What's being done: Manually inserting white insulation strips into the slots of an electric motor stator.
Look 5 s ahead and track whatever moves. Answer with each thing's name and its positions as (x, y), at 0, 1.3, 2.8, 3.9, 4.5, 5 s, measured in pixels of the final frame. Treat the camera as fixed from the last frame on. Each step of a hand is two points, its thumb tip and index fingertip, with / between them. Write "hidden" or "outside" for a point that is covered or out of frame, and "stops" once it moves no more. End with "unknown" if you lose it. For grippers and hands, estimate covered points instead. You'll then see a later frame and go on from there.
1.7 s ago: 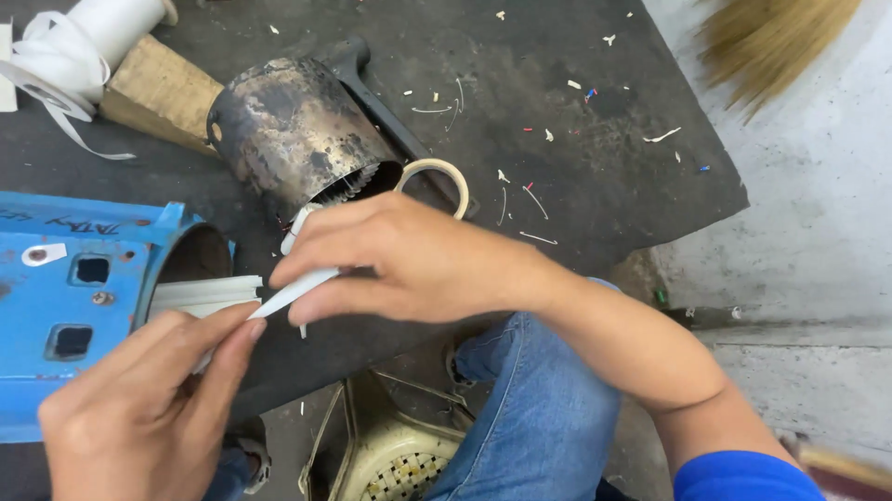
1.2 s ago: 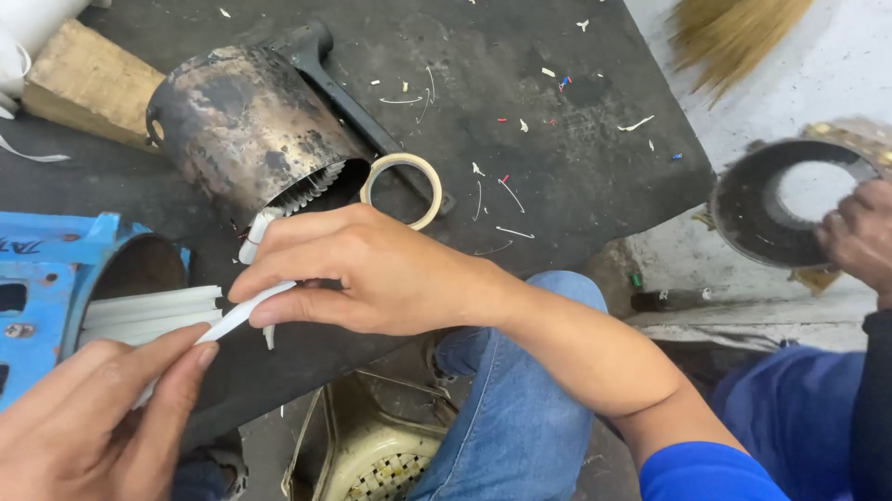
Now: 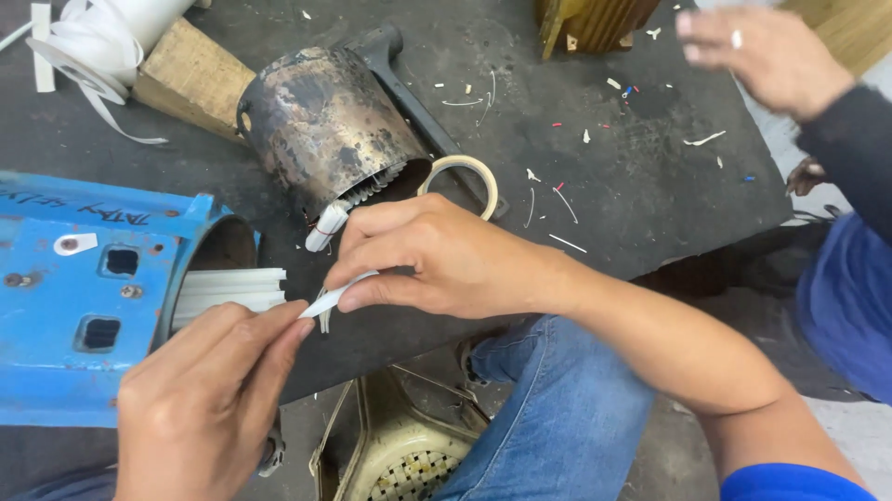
white insulation strip: (323, 302) (343, 309) (357, 302) (347, 293) stops
gold ribbed motor housing: (596, 21) (596, 21) (597, 23) (660, 46) (635, 31) (600, 21)
left hand: (300, 328)/(304, 309) (334, 317)/(343, 318) (344, 323)/(347, 304) (344, 308)/(345, 297) (339, 310)/(341, 294) (335, 320)/(337, 297)
right hand: (343, 309)/(327, 292) (367, 310)/(353, 302) outside (621, 75)/(636, 61) (626, 48)/(647, 49) (592, 15)/(621, 18)

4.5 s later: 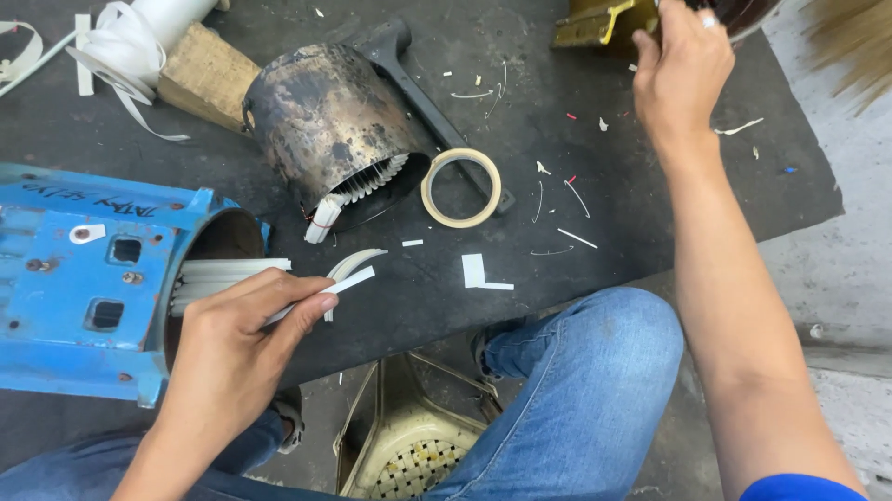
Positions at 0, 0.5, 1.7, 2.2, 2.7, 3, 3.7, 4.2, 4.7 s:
white insulation strip: (336, 288) (335, 292) (338, 309) (348, 306) (347, 311) (347, 309) (348, 305) (343, 301) (348, 296)
gold ribbed motor housing: (655, 17) (613, 8) (557, 39) stops
left hand: (331, 304)/(335, 289) (327, 313)/(331, 291) (341, 315)/(347, 322) (345, 314)/(351, 322) (345, 319)/(348, 340) (345, 315)/(346, 342) (335, 308)/(350, 311) (337, 309)/(344, 302) (338, 303)/(347, 299)
right hand: (645, 35)/(666, 36) (606, 2)/(636, 4) (344, 312)/(337, 311) (360, 307)/(355, 305) (350, 315)/(354, 313) (351, 301)/(359, 306) (352, 300)/(358, 303) (350, 301)/(354, 302) (353, 293)/(361, 298)

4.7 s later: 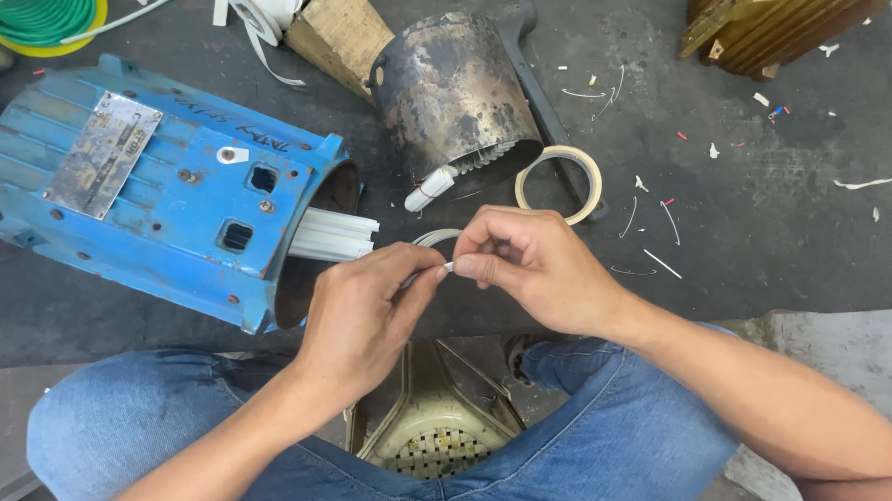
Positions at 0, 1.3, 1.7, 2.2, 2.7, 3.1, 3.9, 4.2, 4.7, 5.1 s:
left hand: (438, 271)/(444, 269) (438, 271)/(438, 248) (432, 275)/(434, 253) (433, 276)/(437, 252) (436, 272)/(437, 261) (436, 287)/(434, 241) (426, 264)/(425, 253) (447, 279)/(445, 250) (439, 276)/(433, 263) (449, 274)/(444, 247)
right hand: (453, 264)/(460, 271) (448, 278)/(440, 270) (449, 280)/(435, 260) (449, 275)/(445, 254) (446, 270)/(448, 262) (453, 271)/(457, 252) (463, 270)/(460, 249) (462, 282)/(466, 260) (460, 282)/(456, 262) (465, 280)/(467, 252)

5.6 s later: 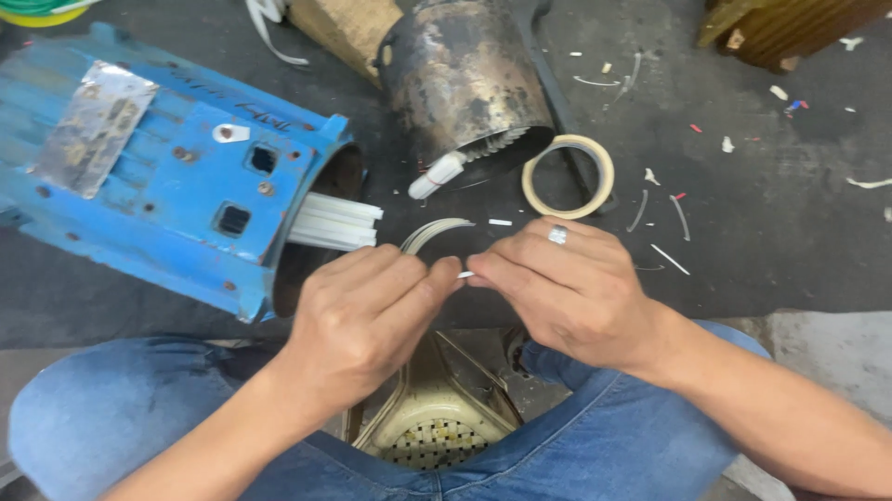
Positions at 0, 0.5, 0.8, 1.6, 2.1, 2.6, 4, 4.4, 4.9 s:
white insulation strip: (466, 274) (471, 263) (464, 271) (465, 269) (467, 267) (469, 272) (462, 271) (466, 254) (401, 258)
left hand: (453, 268)/(441, 279) (459, 263)/(459, 245) (452, 258)/(445, 263) (453, 260)/(447, 263) (463, 268)/(455, 248) (463, 263)/(445, 272) (454, 265)/(446, 263) (430, 253)/(430, 252) (304, 200)/(304, 177)
right hand: (473, 269)/(478, 260) (473, 276)/(485, 249) (469, 273)/(482, 260) (470, 273)/(480, 255) (473, 270)/(482, 252) (476, 271)/(482, 259) (480, 260)/(476, 257) (484, 262)/(488, 240) (418, 269)/(427, 254)

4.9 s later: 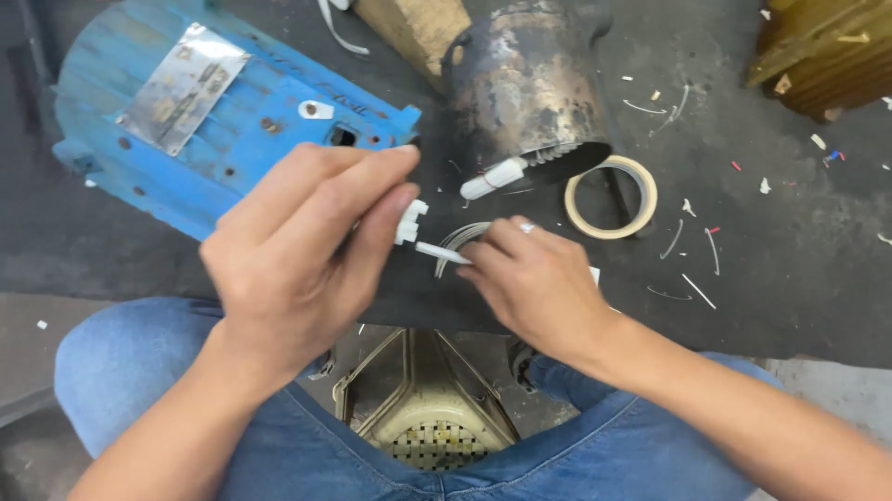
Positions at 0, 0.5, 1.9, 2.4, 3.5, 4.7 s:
white insulation strip: hidden hidden (491, 225) (519, 288) (532, 265) (507, 270)
left hand: (401, 182)/(404, 159) (355, 174)/(364, 149) (445, 283)/(458, 230) (506, 290)/(499, 295) (497, 274)/(508, 259) (496, 274)/(503, 280)
right hand: (461, 266)/(471, 253) (447, 273)/(461, 261) (532, 219)/(526, 216) (516, 272)/(514, 268) (525, 277)/(519, 268) (515, 278)/(513, 278)

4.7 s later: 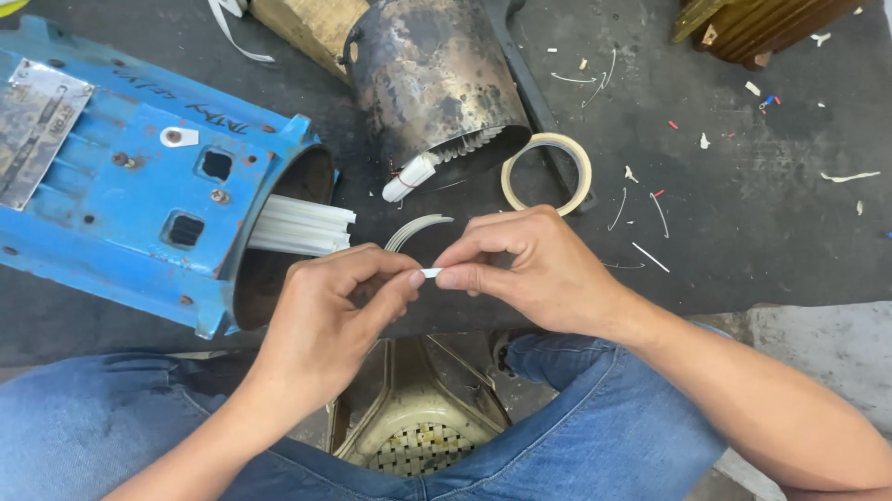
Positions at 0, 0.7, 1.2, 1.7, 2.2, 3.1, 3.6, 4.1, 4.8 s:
white insulation strip: (429, 273) (434, 280) (429, 273) (440, 279) (435, 278) (437, 278) (441, 283) (424, 290) (422, 278)
left hand: (418, 278)/(429, 283) (430, 286)/(434, 288) (409, 278)/(413, 287) (432, 289)/(441, 289) (426, 282)/(429, 287) (432, 288)/(440, 289) (440, 293)/(449, 292) (443, 295)/(452, 281) (427, 279)/(434, 288)
right hand: (435, 281)/(435, 280) (438, 288)/(440, 291) (452, 276)/(439, 272) (446, 288)/(440, 284) (448, 282)/(440, 276) (465, 277)/(454, 271) (448, 282)/(449, 286) (444, 281)/(450, 280) (454, 264)/(446, 259)

